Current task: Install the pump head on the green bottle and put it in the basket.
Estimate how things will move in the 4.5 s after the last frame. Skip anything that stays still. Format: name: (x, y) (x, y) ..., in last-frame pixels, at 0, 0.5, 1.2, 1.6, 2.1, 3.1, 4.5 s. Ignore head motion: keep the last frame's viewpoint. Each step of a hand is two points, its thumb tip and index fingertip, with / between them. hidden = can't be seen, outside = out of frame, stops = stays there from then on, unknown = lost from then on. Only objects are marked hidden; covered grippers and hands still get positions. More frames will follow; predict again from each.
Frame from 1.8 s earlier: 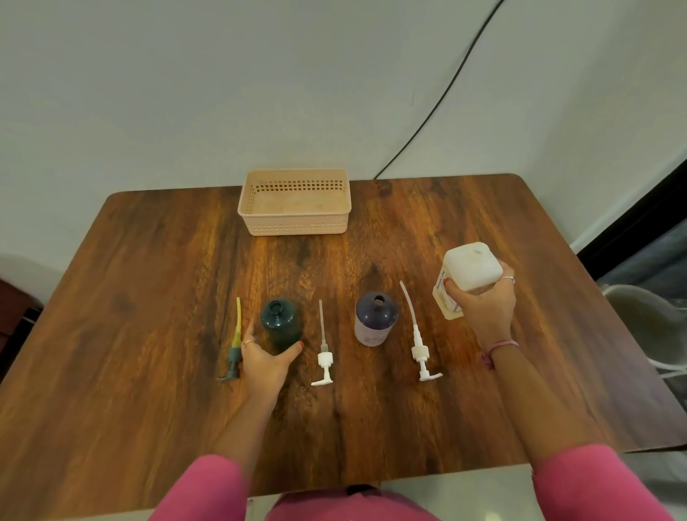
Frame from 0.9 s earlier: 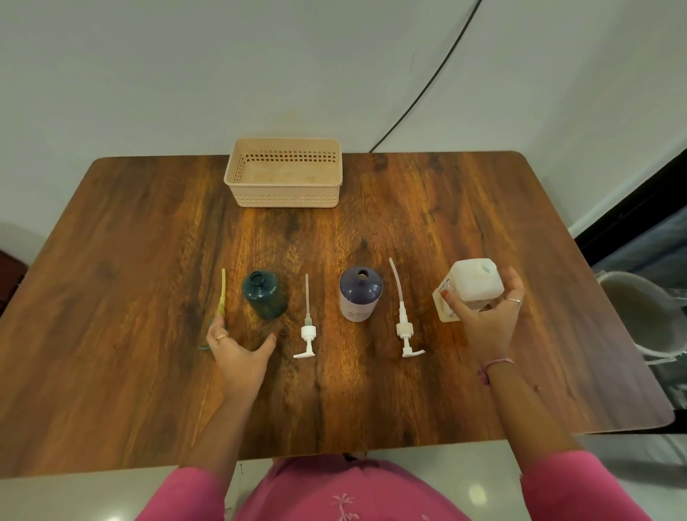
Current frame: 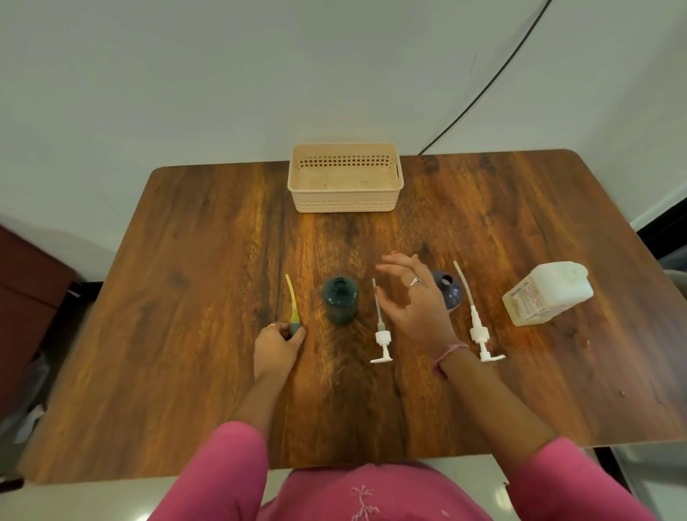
green bottle: (340, 300) (340, 300) (340, 302) (340, 299) (351, 249) (391, 139) (428, 105)
green pump head with yellow tube: (294, 323) (317, 275) (399, 251) (419, 232) (453, 136) outside outside
left hand: (302, 327)/(291, 328) (318, 274)/(312, 275) (349, 332)/(322, 288) (354, 322)/(335, 290) (369, 276)/(344, 238) (419, 179)/(374, 130) (463, 146)/(405, 89)
right hand: (380, 290)/(379, 266) (322, 286)/(303, 256) (384, 266)/(391, 234) (403, 241)/(413, 220) (435, 139)/(440, 128) outside (472, 28)/(452, 2)

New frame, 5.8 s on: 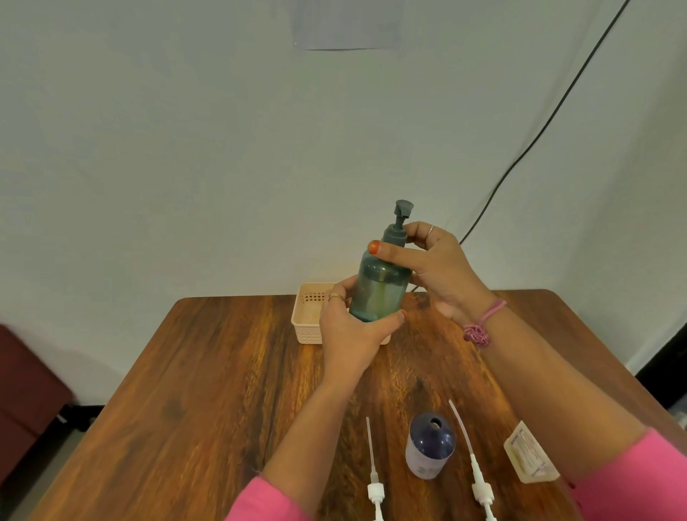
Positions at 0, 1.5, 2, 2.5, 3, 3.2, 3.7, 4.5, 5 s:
green bottle: (380, 285) (385, 287) (383, 285) (385, 287) (383, 286) (383, 286) (382, 286) (363, 282) (328, 281)
green pump head with yellow tube: (396, 229) (404, 231) (398, 234) (402, 234) (397, 234) (398, 234) (394, 235) (371, 238) (334, 246)
left hand: (409, 311)/(368, 281) (412, 315)/(367, 281) (410, 312)/(365, 280) (412, 314)/(367, 283) (410, 313)/(364, 282) (411, 314)/(365, 284) (409, 313)/(365, 284) (385, 304)/(350, 279) (336, 313)/(304, 287)
right hand: (375, 249)/(383, 237) (390, 251)/(386, 235) (391, 259)/(381, 237) (383, 258)/(379, 240) (388, 258)/(377, 237) (382, 257)/(383, 241) (380, 257)/(380, 244) (351, 278)/(370, 247) (315, 279)/(337, 255)

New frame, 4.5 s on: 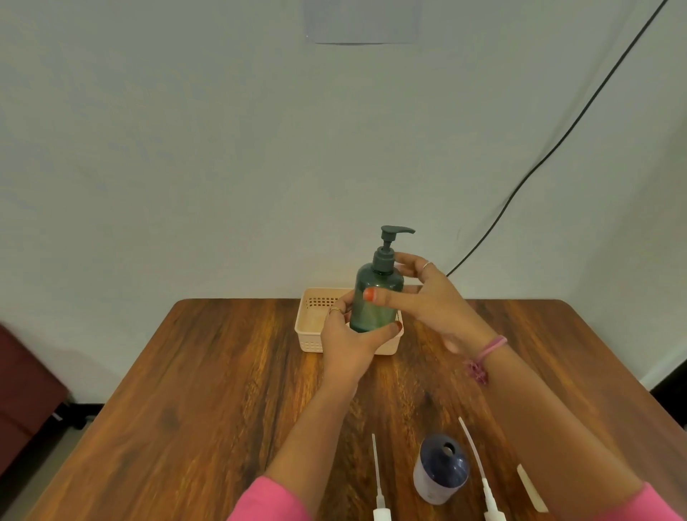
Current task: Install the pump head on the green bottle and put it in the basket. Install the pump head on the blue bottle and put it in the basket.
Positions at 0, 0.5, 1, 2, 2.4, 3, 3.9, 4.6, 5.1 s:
green bottle: (376, 298) (336, 292) (325, 304) (322, 315) stops
green pump head with yellow tube: (385, 250) (344, 255) (331, 281) (322, 292) stops
blue bottle: (440, 468) (440, 468) (440, 468) (440, 468) (440, 468) (440, 468) (440, 468) (423, 450) (399, 403)
white pump head with straight tube: (381, 505) (381, 505) (381, 505) (381, 505) (381, 505) (379, 513) (452, 417) (498, 371) (467, 297)
left hand: (399, 322)/(361, 292) (344, 327)/(310, 297) (285, 338)/(280, 329) (281, 352)/(280, 341) (304, 388)/(304, 375) (347, 443)/(346, 427) (439, 499)/(398, 432) (453, 483)/(417, 430) (423, 432)/(394, 379)
right hand: (365, 296)/(384, 259) (322, 291)/(346, 265) (313, 304)/(332, 289) (324, 309)/(339, 292) (340, 371)/(345, 352) outside/(375, 518) (461, 434)/(460, 409) (510, 374)/(499, 356) (475, 298)/(470, 282)

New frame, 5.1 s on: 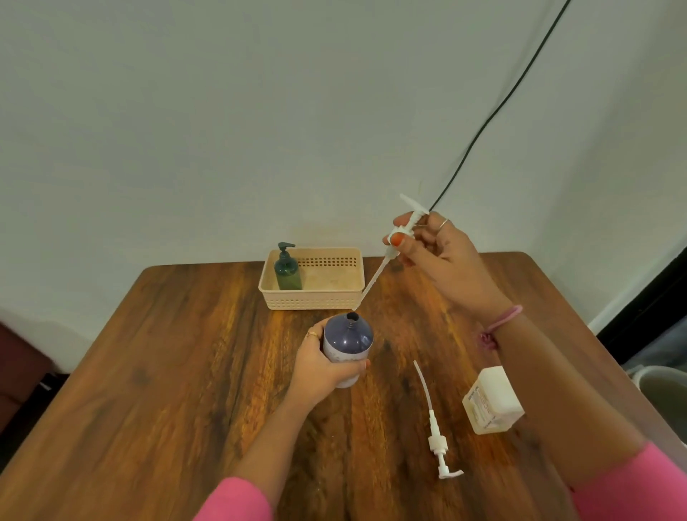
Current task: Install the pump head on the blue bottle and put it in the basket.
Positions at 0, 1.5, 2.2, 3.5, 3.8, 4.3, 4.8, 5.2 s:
blue bottle: (347, 346) (333, 279) (331, 271) (328, 276) (330, 275) (331, 272) (327, 270) (327, 257)
white pump head with straight tube: (397, 240) (338, 214) (338, 204) (339, 216) (342, 217) (335, 216) (332, 216) (329, 216)
left hand: (365, 369)/(340, 325) (360, 288)/(328, 243) (359, 280)/(327, 239) (361, 283)/(325, 244) (362, 284)/(327, 243) (359, 280)/(320, 240) (356, 276)/(317, 241) (345, 266)/(317, 237)
right hand: (396, 238)/(394, 223) (326, 236)/(323, 208) (315, 227)/(327, 212) (311, 236)/(324, 216) (310, 238)/(325, 218) (324, 239)/(321, 219) (314, 231)/(327, 223) (304, 259)/(335, 221)

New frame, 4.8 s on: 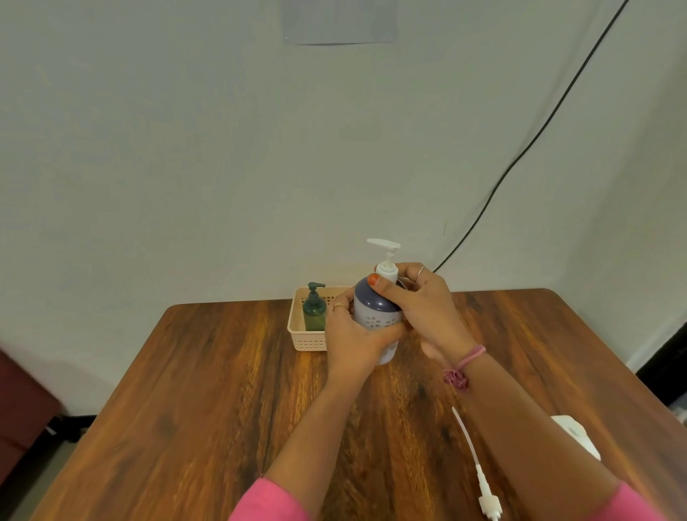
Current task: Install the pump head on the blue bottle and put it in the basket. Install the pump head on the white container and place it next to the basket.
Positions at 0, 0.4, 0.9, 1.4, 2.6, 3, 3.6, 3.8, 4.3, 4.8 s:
white rectangular container: (574, 435) (574, 435) (574, 435) (574, 435) (574, 435) (574, 435) (574, 435) (574, 435) (586, 454) (522, 437)
blue bottle: (378, 317) (373, 303) (365, 289) (361, 306) stops
white pump head with straight tube: (388, 264) (376, 261) (368, 263) (361, 285) (363, 290) stops
white pump head with curved tube: (487, 497) (487, 497) (487, 497) (487, 497) (487, 497) (482, 501) (484, 471) (540, 434) (607, 347) (577, 289)
left hand: (408, 323)/(366, 287) (389, 310)/(359, 281) (347, 306)/(330, 293) (328, 317)/(324, 308) (402, 401)/(401, 387) (437, 448)/(437, 432) (451, 452)/(454, 431) (478, 464)/(464, 427) (588, 483)/(530, 413) (511, 449)/(476, 398)
right hand: (370, 279)/(378, 270) (353, 306)/(382, 266) (355, 293)/(371, 266) (353, 312)/(365, 289) (452, 421)/(450, 384) outside/(479, 482) (515, 508)/(500, 493) (561, 460)/(569, 437) (637, 365)/(637, 337) (609, 297)/(600, 275)

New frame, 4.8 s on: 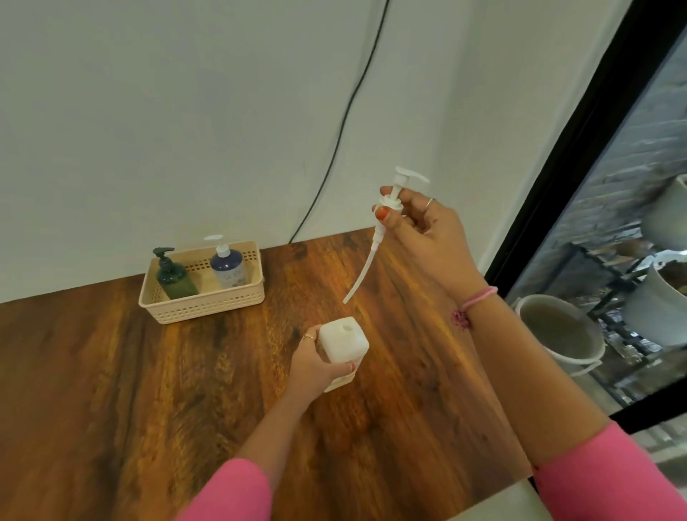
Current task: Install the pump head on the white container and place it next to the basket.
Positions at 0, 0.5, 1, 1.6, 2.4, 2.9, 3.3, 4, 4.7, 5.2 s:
white rectangular container: (342, 352) (275, 334) (228, 312) (205, 304) (191, 307) (188, 304) (190, 301) (199, 293) (213, 294) (227, 285)
white pump head with curved tube: (388, 211) (277, 208) (201, 226) (172, 232) (163, 239) (160, 231) (159, 228) (176, 221) (176, 224) (225, 234)
left hand: (354, 364)/(327, 328) (294, 344)/(256, 306) (259, 317)/(219, 275) (239, 306)/(204, 263) (228, 310)/(193, 268) (229, 305)/(190, 267) (231, 301)/(192, 268) (234, 293)/(200, 259) (242, 294)/(214, 262) (258, 294)/(227, 255)
right hand: (383, 210)/(381, 191) (281, 211)/(280, 190) (220, 239)/(213, 215) (180, 261)/(210, 228) (187, 269)/(176, 234) (175, 257)/(181, 234) (178, 252)/(186, 231) (189, 246)/(198, 225) (189, 249)/(196, 236) (260, 270)/(258, 257)

